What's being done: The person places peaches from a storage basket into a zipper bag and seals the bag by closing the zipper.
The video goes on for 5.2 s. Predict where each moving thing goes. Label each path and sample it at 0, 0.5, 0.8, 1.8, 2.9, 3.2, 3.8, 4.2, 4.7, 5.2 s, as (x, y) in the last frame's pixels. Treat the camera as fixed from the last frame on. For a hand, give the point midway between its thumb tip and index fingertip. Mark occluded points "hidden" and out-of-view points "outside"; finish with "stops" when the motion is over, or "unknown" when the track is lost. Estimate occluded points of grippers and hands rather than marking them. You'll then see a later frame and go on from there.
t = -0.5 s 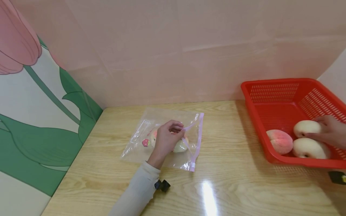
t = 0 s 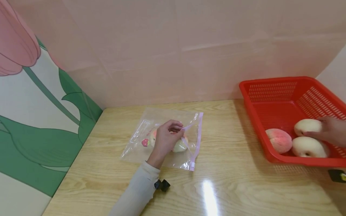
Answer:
pale yellow peach: (308, 125) (311, 124) (311, 119) (298, 115) (276, 118) (275, 117) (274, 117) (269, 117) (242, 126) (220, 134)

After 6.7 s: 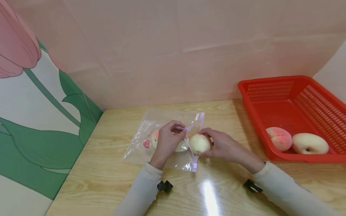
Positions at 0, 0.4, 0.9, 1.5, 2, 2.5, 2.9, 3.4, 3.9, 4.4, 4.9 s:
pale yellow peach: (200, 144) (197, 144) (197, 143) (195, 143) (193, 144) (192, 144) (191, 144) (190, 144) (186, 144) (183, 146) (183, 146)
right hand: (207, 146) (205, 145) (206, 143) (208, 144) (205, 144) (209, 143) (208, 145) (209, 146) (208, 149) (212, 143) (254, 126)

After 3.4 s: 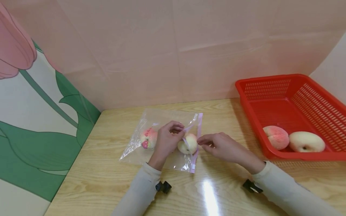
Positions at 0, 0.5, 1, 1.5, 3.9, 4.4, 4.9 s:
pale yellow peach: (188, 144) (184, 144) (181, 146) stops
pale yellow peach: (307, 142) (307, 142) (307, 142) (307, 142) hidden hidden (302, 125)
right hand: (207, 145) (206, 148) (210, 143) (251, 125) unknown

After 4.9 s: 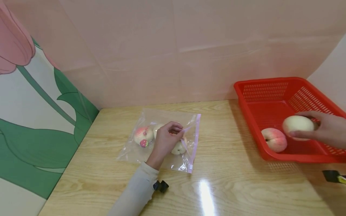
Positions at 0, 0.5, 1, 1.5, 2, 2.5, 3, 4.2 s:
pale yellow peach: (298, 127) (294, 125) (291, 125) (286, 124) (276, 127) (262, 123) (228, 127) (193, 137)
right hand: (303, 125) (298, 123) (295, 123) (289, 123) (277, 126) (263, 123) (230, 126) (199, 138)

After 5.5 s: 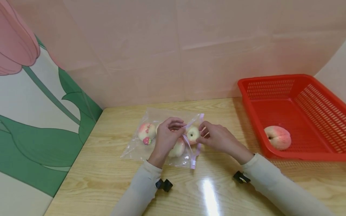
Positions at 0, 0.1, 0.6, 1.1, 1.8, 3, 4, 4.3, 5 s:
pale yellow peach: (192, 134) (192, 134) (190, 135) (186, 135) (183, 136) stops
pink peach: (277, 137) (277, 137) (277, 137) (277, 137) (277, 137) (277, 137) (273, 132) stops
right hand: (205, 137) (205, 137) (204, 142) (201, 138) (202, 137) (276, 134) (275, 134) unknown

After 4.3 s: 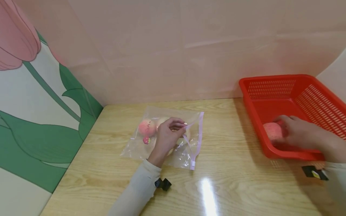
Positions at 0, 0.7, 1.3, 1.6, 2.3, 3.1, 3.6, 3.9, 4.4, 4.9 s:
pink peach: (275, 135) (274, 134) (273, 132) (273, 132) (273, 130) (276, 121) (276, 118) (275, 116) (275, 114) (263, 115)

